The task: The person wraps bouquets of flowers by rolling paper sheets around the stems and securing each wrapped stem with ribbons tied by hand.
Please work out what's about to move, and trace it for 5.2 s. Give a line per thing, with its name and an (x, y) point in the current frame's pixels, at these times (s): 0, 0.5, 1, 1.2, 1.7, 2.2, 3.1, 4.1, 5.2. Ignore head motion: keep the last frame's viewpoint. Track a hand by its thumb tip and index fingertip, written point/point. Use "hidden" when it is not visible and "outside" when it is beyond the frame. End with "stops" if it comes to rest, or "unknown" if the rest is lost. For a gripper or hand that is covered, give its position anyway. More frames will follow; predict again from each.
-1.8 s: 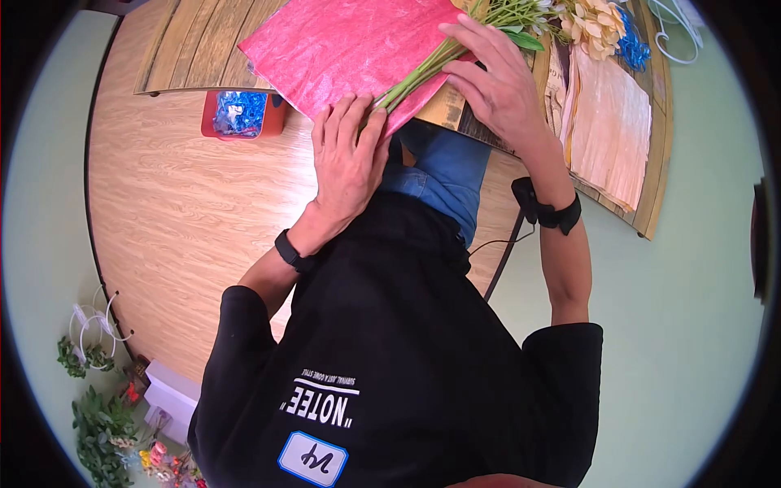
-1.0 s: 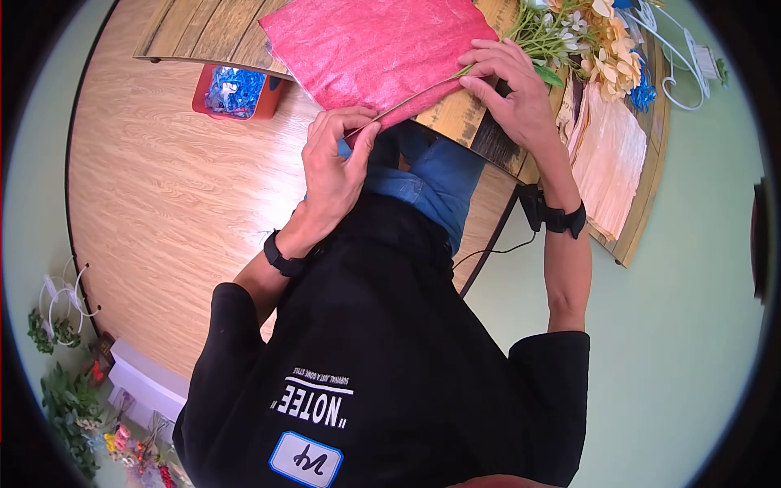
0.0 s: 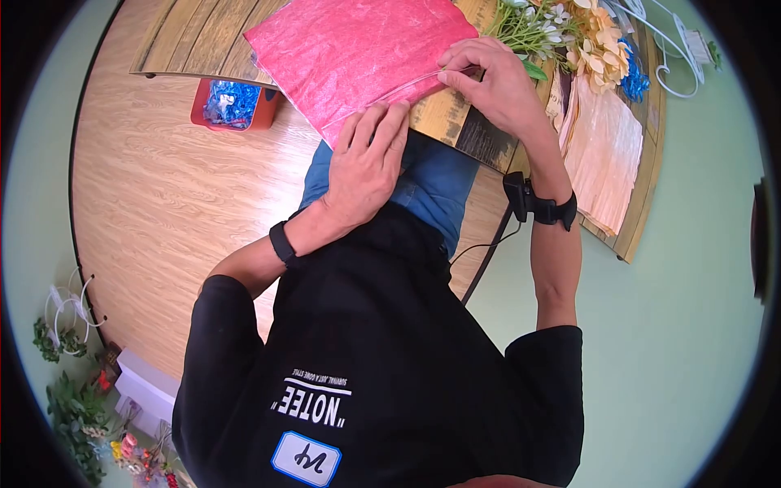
pink wrapping paper sheet: (360, 59) (359, 51) (366, 42) (365, 44) (366, 42) (368, 45) (361, 42) outside outside
bouquet of peach and white flowers: (510, 37) (517, 34) (531, 25) (532, 29) (531, 21) (541, 24) (526, 34) outside outside
left hand: (395, 152)/(405, 110) (384, 133)/(399, 89) (379, 133)/(398, 88) (379, 132)/(397, 87) (379, 131)/(397, 86) (375, 133)/(399, 88) (373, 130)/(392, 83) (335, 53)/outside outside
right hand: (447, 76)/(454, 71) (457, 73)/(459, 61) (485, 65)/(482, 49) (487, 64)/(483, 52) (498, 62)/(501, 54) (492, 53)/(496, 47) (440, 88)/(438, 56) (450, 6)/outside outside

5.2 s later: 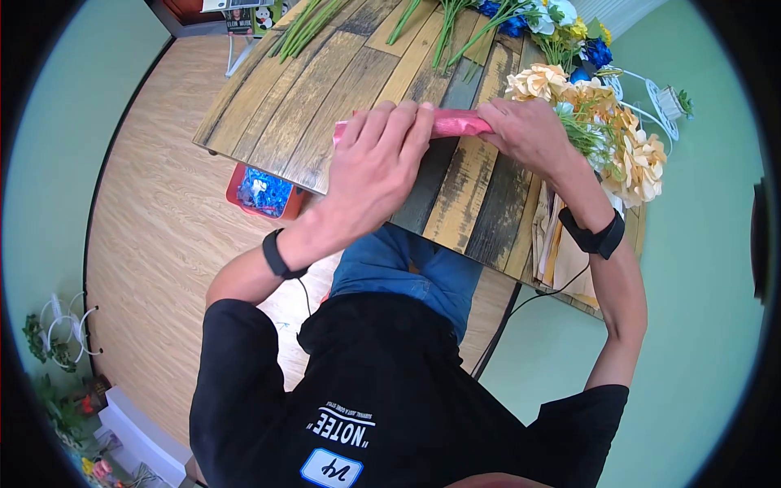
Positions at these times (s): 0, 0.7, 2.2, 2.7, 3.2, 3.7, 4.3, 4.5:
pink wrapping paper sheet: (439, 123) (470, 148) (500, 168) (456, 213) (442, 265) (450, 264) (470, 253) (469, 258)
bouquet of peach and white flowers: (580, 128) (626, 154) (631, 148) (510, 65) (498, 133) (481, 131) (470, 127) (469, 130)
left hand: (415, 143)/(431, 105) (436, 142)/(440, 123) (478, 136)/(468, 122) (441, 162)/(458, 166) (426, 226)/(448, 225) (423, 217)/(450, 219) (423, 184)/(455, 191) (429, 187)/(455, 197)
right hand: (477, 131)/(491, 118) (496, 151)/(506, 132) (508, 131)/(511, 112) (630, 230)/(616, 212) (530, 198)/(476, 184) (486, 238)/(477, 236) (513, 236)/(505, 232) (510, 240)/(503, 236)

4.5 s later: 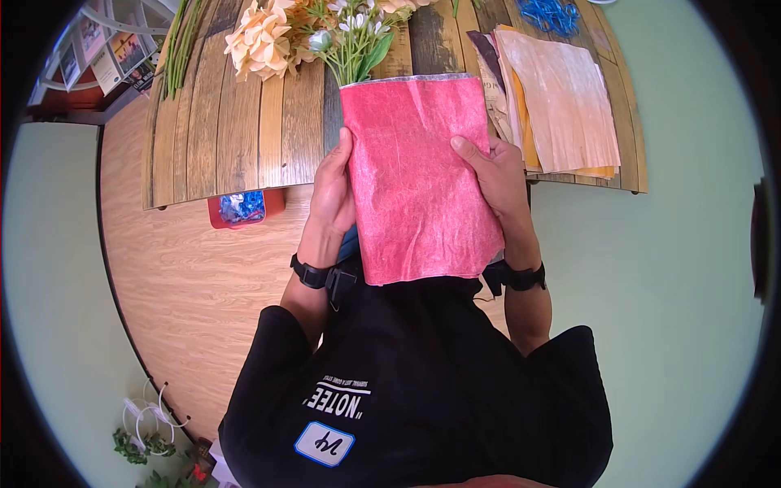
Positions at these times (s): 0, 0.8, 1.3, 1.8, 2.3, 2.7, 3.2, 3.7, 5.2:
pink wrapping paper sheet: (419, 181) (407, 191) (404, 199) (426, 210) (419, 197) (469, 172) (490, 151) (465, 154) (431, 106)
bouquet of peach and white flowers: (348, 51) (360, 55) (369, 42) (373, 49) (364, 43) (384, 28) (381, 24) (300, 40) (242, 89)
left hand: (336, 130)/(372, 124) (358, 123)/(377, 122) (356, 120)/(381, 120) (391, 135)/(413, 135) (393, 117)/(416, 116) (463, 93)/(471, 98) (486, 62)/(489, 75) (342, 83)/(381, 37) (304, 48)/(341, 45)
right hand: (456, 141)/(451, 139) (450, 164)/(452, 168) (459, 169)/(474, 161) (410, 105)/(413, 115) (445, 78)/(456, 73) (464, 163)/(500, 151) (495, 106)/(522, 105) (483, 110)/(491, 113) (424, 181)/(415, 160)

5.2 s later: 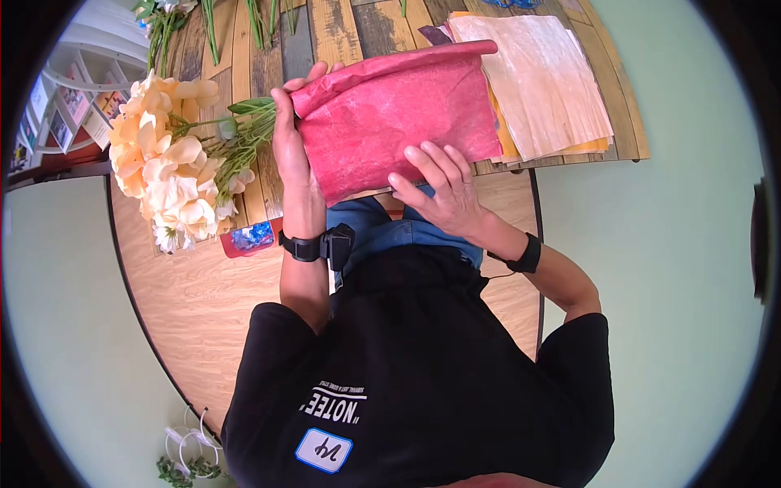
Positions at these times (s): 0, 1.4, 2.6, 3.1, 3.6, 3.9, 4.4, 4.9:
pink wrapping paper sheet: (397, 120) (375, 140) (405, 136) (413, 146) (414, 161) (405, 146) (403, 114) (424, 146)
bouquet of peach and white flowers: (226, 140) (223, 154) (250, 156) (264, 162) (258, 153) (239, 138) (267, 123) (260, 96)
left hand: (271, 92)/(303, 81) (273, 117)/(308, 99) (305, 142)/(332, 119) (307, 152)/(338, 135) (301, 148)/(331, 138) (283, 121)/(324, 113) (322, 90)/(361, 95) (324, 84)/(356, 79)
right hand: (407, 188)/(392, 172) (459, 125)/(447, 109) (417, 107)/(422, 114) (425, 110)/(431, 114) (416, 132)/(420, 132) (465, 99)/(457, 67) (403, 116)/(408, 98) (402, 128)/(405, 111)

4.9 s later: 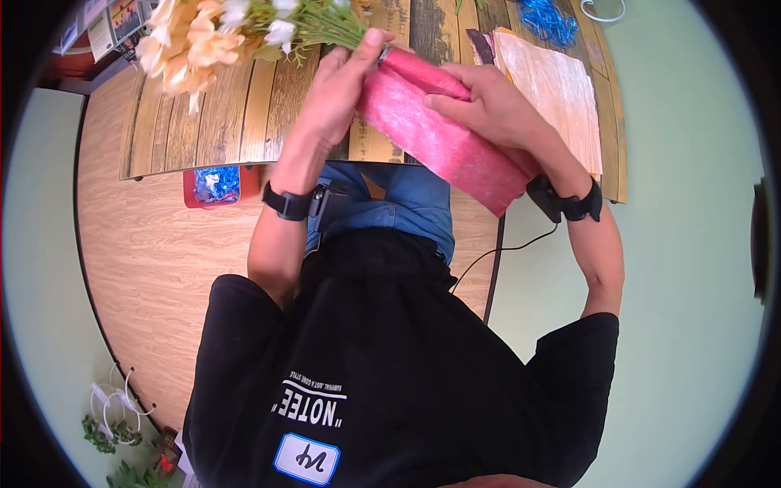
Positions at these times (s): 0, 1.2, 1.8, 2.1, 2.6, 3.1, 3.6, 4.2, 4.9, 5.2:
pink wrapping paper sheet: (445, 128) (464, 83) (452, 86) (442, 87) (441, 88) (452, 98) (435, 101) (436, 107) (442, 124) (433, 150)
bouquet of peach and white flowers: (293, 22) (292, 35) (281, 40) (284, 46) (295, 53) (302, 68) (300, 72) (301, 79) (288, 89) (263, 99)
left hand: (369, 30)/(395, 42) (352, 22)/(366, 29) (351, 24)/(365, 31) (351, 40)/(368, 50) (363, 53)/(379, 64) (369, 72)/(379, 74) (376, 77)/(383, 79) (379, 81)/(385, 81) (372, 106)/(378, 87) (326, 123)/(340, 101)
right hand: (430, 103)/(434, 89) (464, 118)/(454, 93) (471, 113)/(470, 91) (474, 100)/(479, 86) (447, 92)/(458, 73) (433, 84)/(449, 83) (421, 96)/(419, 84) (405, 83)/(407, 75) (408, 99)/(421, 91) (459, 148)/(463, 150)

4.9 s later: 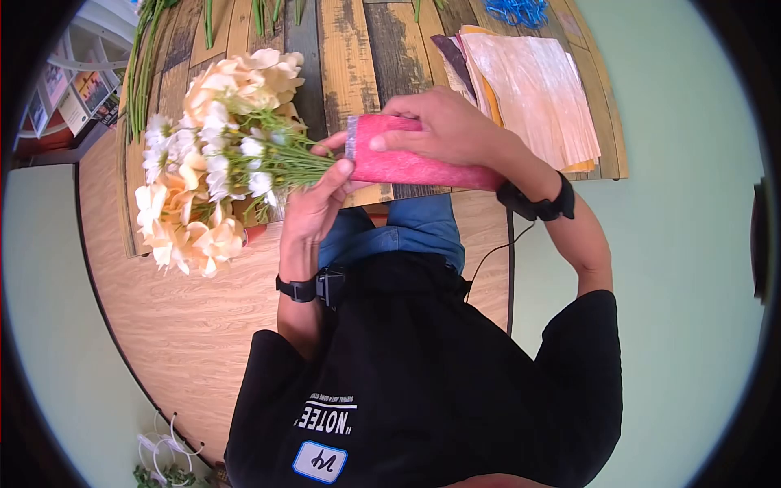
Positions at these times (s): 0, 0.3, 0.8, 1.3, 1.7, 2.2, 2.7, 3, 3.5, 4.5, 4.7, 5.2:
pink wrapping paper sheet: (421, 159) (417, 189) (414, 204) (411, 255) (403, 223) (426, 194) (410, 180) (409, 165) (421, 134) (410, 150) (410, 150) (404, 141)
bouquet of peach and white flowers: (259, 159) (237, 176) (235, 183) (246, 172) (242, 157) (240, 163) (228, 165) (224, 164) (212, 170) (223, 169) (220, 171) (218, 181)
left hand: (346, 158)/(349, 131) (304, 188)/(315, 154) (305, 204)/(316, 169) (316, 190)/(325, 188) (302, 161)/(319, 165) (296, 143)/(318, 140) (293, 140)/(311, 135) (280, 139)/(302, 130) (262, 130)/(286, 114) (269, 138)/(294, 126) (274, 143)/(299, 130) (279, 156)/(300, 141)
right hand: (380, 144)/(393, 127) (443, 182)/(448, 179) (444, 184)/(451, 186) (448, 255)/(437, 221) (438, 316)/(441, 295) (499, 214)/(489, 190) (491, 185)/(478, 187) (466, 180)/(447, 176) (397, 158)/(403, 133) (437, 167)/(417, 163) (441, 158)/(420, 156) (426, 130)/(400, 126)

